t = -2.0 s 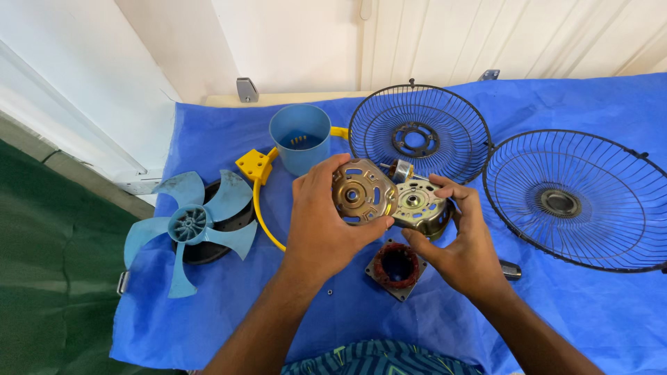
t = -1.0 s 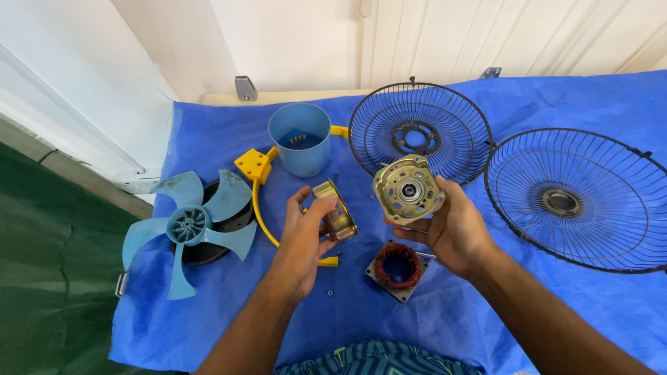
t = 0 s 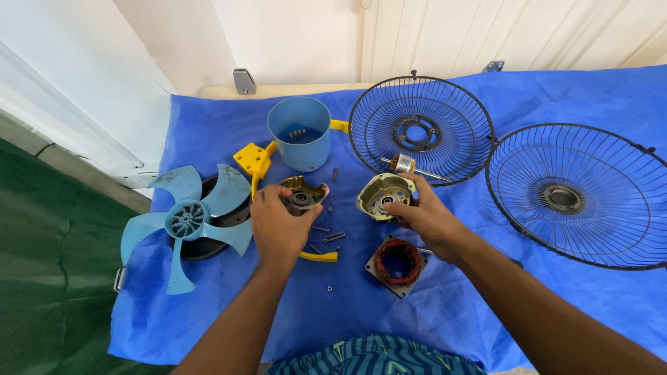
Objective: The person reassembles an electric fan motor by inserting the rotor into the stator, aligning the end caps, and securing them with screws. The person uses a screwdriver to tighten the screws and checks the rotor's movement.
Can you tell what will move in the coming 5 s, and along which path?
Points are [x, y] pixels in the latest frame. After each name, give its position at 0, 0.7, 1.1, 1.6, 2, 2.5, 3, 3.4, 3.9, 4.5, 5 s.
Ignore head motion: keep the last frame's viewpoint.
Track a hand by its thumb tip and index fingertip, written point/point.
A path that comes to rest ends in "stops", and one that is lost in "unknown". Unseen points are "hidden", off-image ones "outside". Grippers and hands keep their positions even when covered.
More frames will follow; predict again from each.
silver motor end cap: [387, 198] [370, 221] [376, 232] stops
stator with red copper windings: [397, 265] [397, 265] [397, 265] [399, 265] [400, 269] [395, 248] [383, 211] [379, 212] stops
left hand: [320, 208]/[287, 194] [362, 235]/[346, 204] [403, 291]/[374, 244] [414, 308]/[375, 247] [400, 306]/[379, 249] [388, 282]/[379, 218] [377, 242]/[366, 188] [376, 240]/[364, 193] [374, 244]/[364, 198] [365, 248]/[339, 195] [364, 247]/[355, 209]
right hand: [385, 207]/[393, 179] [387, 210]/[394, 207] [409, 231]/[400, 216] [409, 259]/[399, 234] [403, 283]/[393, 244] [400, 282]/[393, 214] [390, 242]/[387, 184] [388, 243]/[382, 186] [388, 244]/[379, 194] [385, 243]/[386, 195] [383, 246]/[386, 194]

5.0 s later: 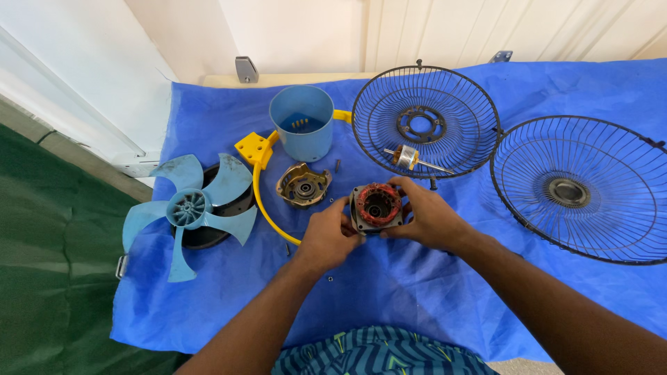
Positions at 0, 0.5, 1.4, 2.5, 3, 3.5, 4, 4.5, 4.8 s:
rotor with steel shaft: [406, 157] [406, 157] [409, 161] [397, 154] [408, 200] [413, 180] [420, 161] [421, 163] [406, 171]
left hand: [363, 238]/[356, 200] [370, 241]/[349, 186] [377, 238]/[367, 177] [405, 174]/[402, 135] [422, 207]/[409, 181] [390, 166]/[399, 169] [403, 175]/[395, 166] [405, 193]/[396, 174] [366, 185]/[365, 167]
right hand: [383, 237]/[387, 186] [383, 239]/[386, 190] [431, 174]/[434, 167] [411, 112]/[412, 119] [423, 175]/[402, 177] [434, 162]/[405, 175] [443, 151]/[418, 155] [445, 157]/[414, 148] [413, 178]/[407, 160]

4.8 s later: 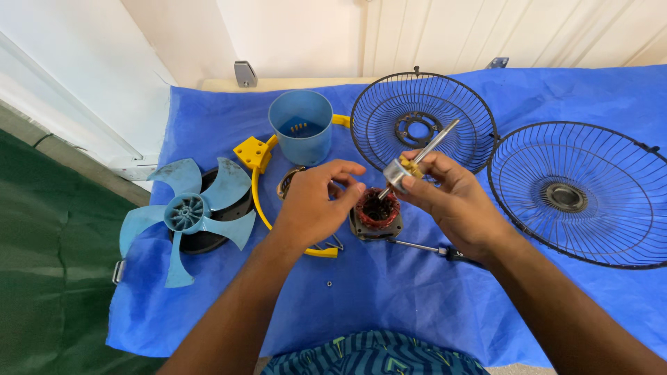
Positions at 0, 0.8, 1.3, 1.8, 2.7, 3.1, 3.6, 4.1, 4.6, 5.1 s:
rotor with steel shaft: [401, 173] [383, 199] [381, 201] [380, 203] [381, 204] [381, 202] [378, 203] stops
left hand: [362, 187]/[361, 169] [396, 172]/[396, 153] [394, 184]/[397, 173] [388, 191]/[392, 180] [379, 206]/[385, 188] [390, 199]/[387, 179] [387, 191]/[384, 181] [385, 188]/[389, 175] [384, 190]/[384, 181] [383, 188]/[391, 180]
right hand: [409, 180]/[403, 163] [386, 215]/[390, 189] [383, 221]/[383, 190] [380, 222]/[379, 195] [378, 209]/[388, 203] [381, 205]/[388, 197] [379, 205]/[383, 190] [377, 197]/[384, 188] [374, 201]/[379, 181] [376, 201]/[371, 191]

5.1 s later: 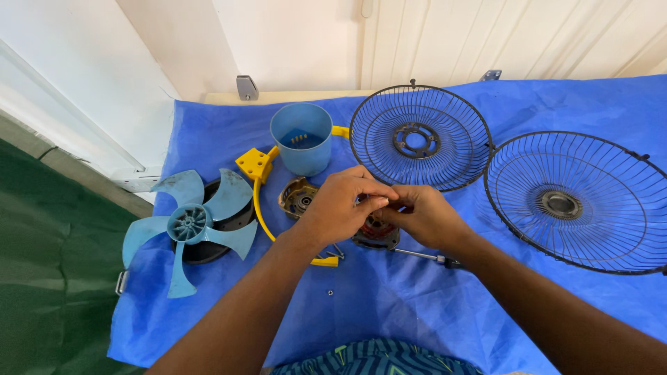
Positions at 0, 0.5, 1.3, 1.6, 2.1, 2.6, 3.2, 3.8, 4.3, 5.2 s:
silver motor end cap: [375, 236] [375, 236] [375, 236] [375, 236] [384, 227] [394, 216] [386, 204] [381, 203] hidden hidden
stator with red copper windings: [377, 227] [377, 227] [377, 227] [375, 216] [379, 216] [380, 202] [376, 191] [370, 192] [378, 200] [378, 213]
rotor with steel shaft: [378, 218] [376, 221] [376, 215] [376, 215] [375, 213] [369, 196] [363, 188] [357, 185] [371, 197] [375, 209]
left hand: [386, 202]/[393, 194] [393, 203]/[387, 195] [352, 205]/[346, 185] [364, 246]/[358, 192] [372, 246]/[375, 187] [389, 215]/[383, 202] [371, 173]/[384, 203] [379, 187]/[382, 199] [391, 228]/[363, 186] [390, 237]/[376, 190]
right hand: [378, 215]/[373, 204] [375, 214]/[382, 202] [418, 186]/[416, 174] [392, 241]/[398, 195] [379, 240]/[381, 193] [423, 179]/[397, 179] [395, 189]/[385, 177] [423, 158]/[382, 171] [396, 184]/[372, 186] [376, 203]/[379, 196]

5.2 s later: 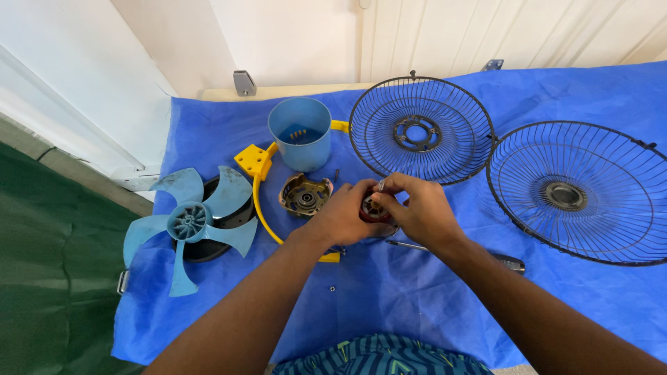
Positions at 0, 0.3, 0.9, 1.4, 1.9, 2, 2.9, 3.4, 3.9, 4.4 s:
bronze motor end cap: [305, 196] [305, 196] [307, 195] [321, 203] [333, 194] [337, 195] [390, 159] [387, 161] [382, 183] [379, 187]
left hand: [391, 233]/[377, 186] [393, 235]/[374, 191] [320, 221]/[319, 204] [324, 214]/[319, 204] [326, 178]/[329, 176] [330, 173]/[333, 172] [373, 176]/[359, 118] [377, 181]/[365, 133] [371, 206]/[366, 162] [367, 212]/[363, 169]
right hand: [376, 198]/[379, 191] [373, 199]/[387, 195] [366, 199]/[388, 195] [377, 222]/[386, 204] [396, 219]/[400, 176] [393, 221]/[397, 169] [413, 156]/[410, 140] [413, 157]/[409, 152] [404, 186]/[403, 181] [400, 190]/[399, 182]

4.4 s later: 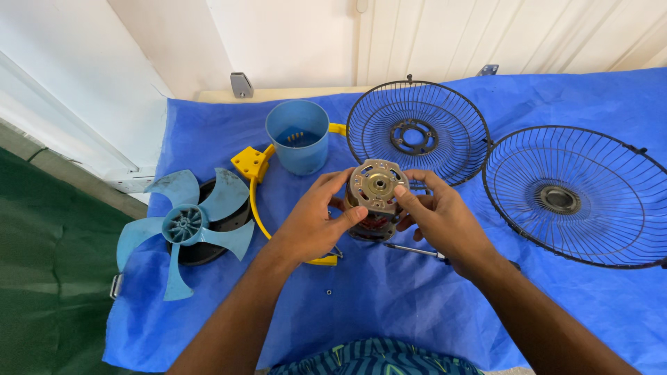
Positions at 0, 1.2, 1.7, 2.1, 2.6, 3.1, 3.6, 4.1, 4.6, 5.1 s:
bronze motor end cap: [377, 187] [375, 200] [374, 206] [374, 207] [374, 208] [373, 208] [372, 208] [374, 207] [375, 215] [375, 216]
silver motor end cap: [370, 231] hidden hidden hidden hidden hidden hidden [372, 231] [374, 211] [376, 189]
stator with red copper windings: [374, 222] [374, 222] [374, 222] [374, 222] [374, 222] [374, 222] [380, 228] [380, 223] [383, 211] [387, 196]
rotor with steel shaft: [377, 204] [377, 204] [377, 204] [377, 204] [377, 204] [377, 204] [380, 202] [379, 202] [379, 215] [382, 220]
left hand: [365, 214]/[361, 170] [363, 224]/[358, 184] [363, 228]/[359, 188] [350, 207]/[346, 187] [347, 204]/[352, 207] [347, 206]/[354, 206] [348, 197]/[351, 206] [347, 194]/[354, 203] stops
right hand: [398, 191]/[396, 184] [386, 217]/[392, 194] [379, 237]/[395, 184] [384, 237]/[387, 181] [387, 237]/[385, 184] [388, 240]/[382, 184] [389, 236]/[384, 183] [404, 199]/[394, 206] [399, 207]/[390, 207] [402, 201]/[392, 202]

